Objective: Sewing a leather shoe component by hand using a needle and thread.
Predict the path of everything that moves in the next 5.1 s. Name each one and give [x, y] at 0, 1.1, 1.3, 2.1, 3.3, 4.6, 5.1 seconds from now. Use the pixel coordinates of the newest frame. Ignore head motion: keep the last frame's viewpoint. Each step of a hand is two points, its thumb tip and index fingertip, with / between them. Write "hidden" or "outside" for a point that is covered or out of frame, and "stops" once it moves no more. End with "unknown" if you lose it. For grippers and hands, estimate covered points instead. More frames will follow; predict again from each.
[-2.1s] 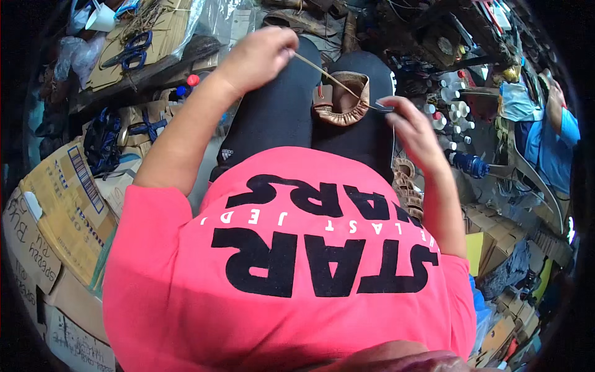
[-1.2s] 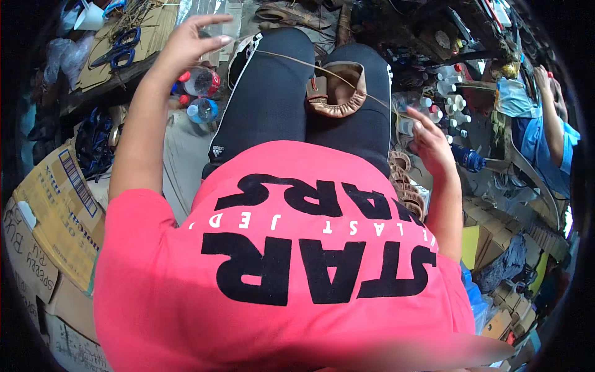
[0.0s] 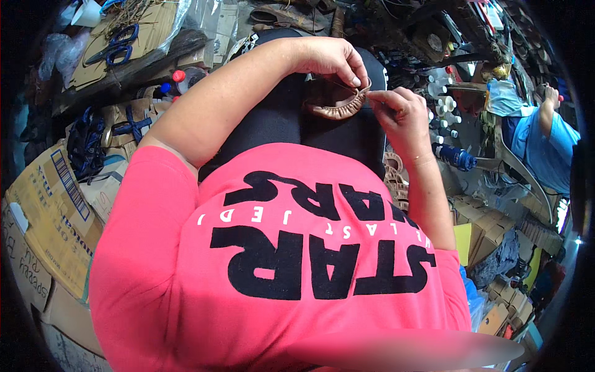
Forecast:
tan sewing thread: [344, 88] [344, 89] [344, 82] [362, 100] [367, 98] [340, 87] [335, 87]
metal sewing needle: [366, 94] [355, 90] [354, 90] [358, 92] [348, 87] hidden hidden
metal sewing needle: hidden [341, 90] [344, 82] [354, 91] [376, 95] hidden hidden
left hand: [359, 87]/[365, 88] [318, 84]/[339, 79] [322, 83]/[335, 77] [341, 88]/[351, 85] [341, 84]/[339, 79] [317, 103]/[313, 95] [234, 49]/[243, 24]
right hand: [376, 104]/[373, 96] [372, 113]/[366, 98] [371, 112]/[365, 98] [374, 103]/[362, 89] [380, 111]/[382, 111] [370, 101]/[364, 95] [423, 124]/[427, 105]

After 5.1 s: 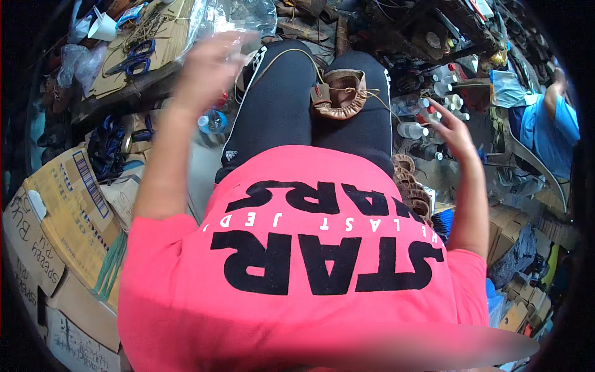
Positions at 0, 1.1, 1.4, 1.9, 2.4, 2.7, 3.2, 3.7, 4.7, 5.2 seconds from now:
tan sewing thread: [339, 89] [335, 92] [334, 97] [335, 99] [333, 91] [354, 83] [334, 80] [321, 84] [376, 104] [368, 105]
left hand: [241, 60]/[247, 36] [357, 90]/[356, 82] [359, 90]/[361, 89] [350, 96]/[360, 93] [293, 104]/[293, 95] [333, 28]/[335, 59] [274, 43]/[278, 40] [327, 121]/[331, 109] [366, 98]/[360, 91] [354, 93]/[364, 92]
right hand: [430, 120]/[431, 100] [382, 91]/[377, 84] [376, 98]/[373, 93] [384, 95]/[367, 90] [371, 105]/[377, 96] [421, 62]/[414, 74] [428, 106]/[430, 87] [360, 106]/[369, 99] [388, 117]/[392, 122] [386, 114]/[378, 101]

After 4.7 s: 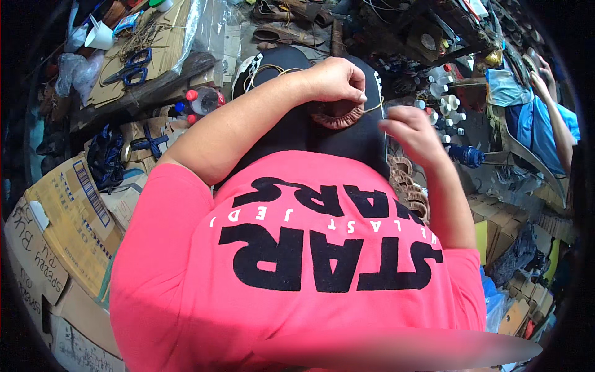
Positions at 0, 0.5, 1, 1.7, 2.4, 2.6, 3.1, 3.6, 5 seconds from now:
tan sewing thread: [371, 109] [364, 110] [345, 110] [347, 99] [346, 101] [348, 102] stops
metal sewing needle: hidden [367, 107] [365, 105] [352, 102] [355, 104] [356, 104] [357, 104] [357, 104] [342, 99]
metal sewing needle: hidden hidden hidden hidden [347, 101] [348, 100] [350, 103] [351, 102] [367, 104]
left hand: [362, 103]/[356, 96] [349, 99]/[359, 97] [354, 100]/[361, 100] [340, 83]/[360, 75] [334, 101]/[342, 95] [330, 97]/[342, 93] [332, 100]/[343, 97] [332, 100]/[345, 96] [332, 98]/[328, 95]
right hand: [383, 122]/[387, 126] [381, 119]/[374, 107] [374, 119]/[369, 107] [368, 114]/[364, 103] [373, 127]/[361, 109] [380, 119]/[363, 105] [381, 119]/[363, 106] [381, 119]/[363, 106] [374, 109]/[375, 107]

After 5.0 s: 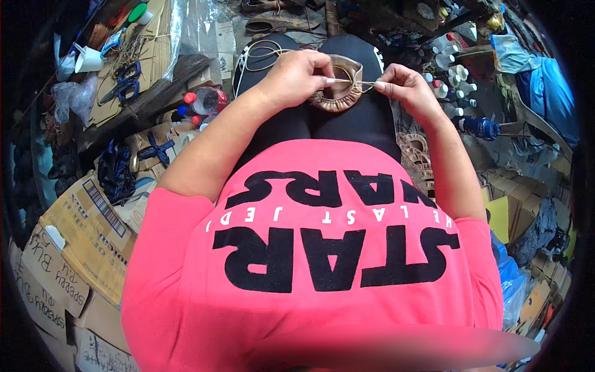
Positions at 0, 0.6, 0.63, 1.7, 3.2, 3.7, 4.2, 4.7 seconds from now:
tan sewing thread: [351, 82] [372, 84] [370, 83] [331, 69] [362, 83] [361, 85] [352, 91] [339, 81]
metal sewing needle: [341, 81] hidden hidden [319, 49] hidden hidden hidden hidden
metal sewing needle: [368, 83] hidden hidden hidden [374, 71] [363, 84] hidden hidden
left hand: [330, 81]/[326, 79] [342, 82]/[343, 76] [341, 82]/[342, 77] [300, 39]/[300, 45] [336, 75]/[343, 58] [355, 82]/[356, 79] [347, 91]/[358, 86] [321, 81]/[323, 68]
right hand: [377, 88]/[378, 85] [401, 62]/[405, 58] [395, 68]/[399, 64] [395, 43]/[383, 46] [389, 80]/[379, 67] [371, 90]/[369, 84] [382, 90]/[368, 86] [373, 87]/[370, 82]

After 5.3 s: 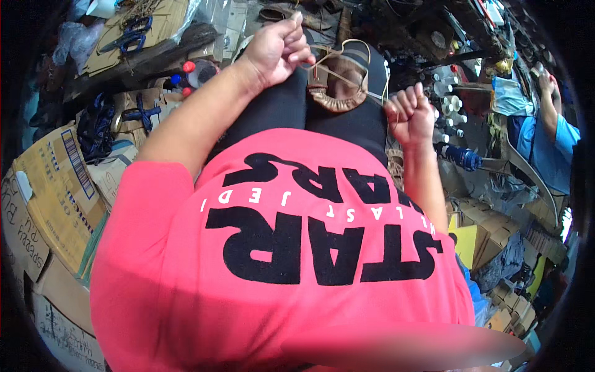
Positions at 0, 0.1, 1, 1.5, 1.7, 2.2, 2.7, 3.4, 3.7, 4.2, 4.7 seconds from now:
tan sewing thread: [342, 78] [346, 76] [372, 98] [348, 83] [348, 82] [365, 89] [358, 87] [356, 88] [355, 87] [363, 96] [366, 94]
metal sewing needle: hidden hidden [412, 89] [373, 91] [369, 89] [370, 88] [358, 87] [362, 90] [361, 88] [363, 89] [353, 84]
metal sewing needle: hidden hidden hidden hidden hidden hidden hidden [353, 86] [351, 83] [358, 88] [368, 89]
left hand: [302, 13]/[292, 38] [297, 9]/[302, 31] [367, 84]/[362, 80] [358, 82]/[368, 82] [357, 82]/[366, 82] [360, 87]/[367, 86] [353, 74]/[363, 70] [334, 78]/[347, 76] [330, 78]/[344, 76] [340, 84]/[350, 81] [346, 87]/[350, 82]
right hand: [421, 83]/[415, 104] [422, 92]/[414, 106] [418, 109]/[421, 121] [386, 102]/[380, 92] [382, 101]/[376, 91] [383, 97]/[374, 89] [372, 98]/[369, 88] [389, 109]/[368, 91] [389, 108]/[368, 90] [382, 104]/[366, 88] [370, 97]/[364, 85]

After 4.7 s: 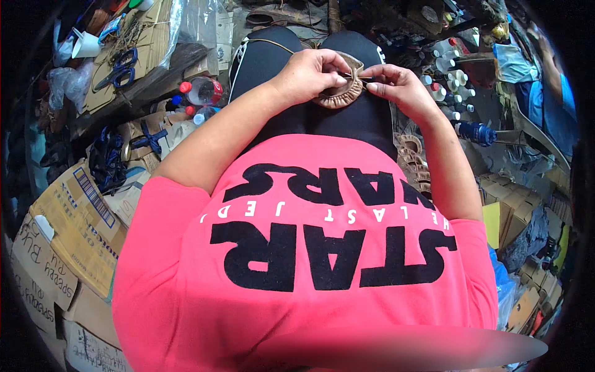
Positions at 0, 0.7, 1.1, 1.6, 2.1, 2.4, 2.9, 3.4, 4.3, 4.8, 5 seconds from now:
tan sewing thread: [363, 85] [370, 88] [370, 77] [341, 73] [339, 71] [341, 75] [333, 68] [333, 73] [337, 79] [336, 87] [337, 85]
metal sewing needle: [349, 77] [348, 76] [322, 74] [285, 73] hidden hidden hidden hidden hidden hidden hidden
metal sewing needle: [364, 79] [378, 81] hidden hidden hidden hidden hidden hidden [367, 77] hidden hidden
left hand: [342, 81]/[345, 75] [341, 77]/[342, 73] [342, 78]/[342, 73] [266, 75]/[269, 71] [282, 28]/[283, 37] [322, 86]/[318, 85] [96, 71]/[93, 67] [278, 75]/[273, 77] [359, 75]/[359, 74] [348, 87]/[357, 85] [349, 84]/[358, 80]
right hand: [368, 87]/[360, 76] [385, 95]/[387, 95] [395, 66]/[397, 62] [394, 91]/[395, 92] [418, 56]/[413, 64] [473, 51]/[461, 64] [480, 138]/[481, 126] [400, 86]/[408, 97] [373, 85]/[371, 76] [384, 85]/[372, 83] [370, 88]/[363, 86]

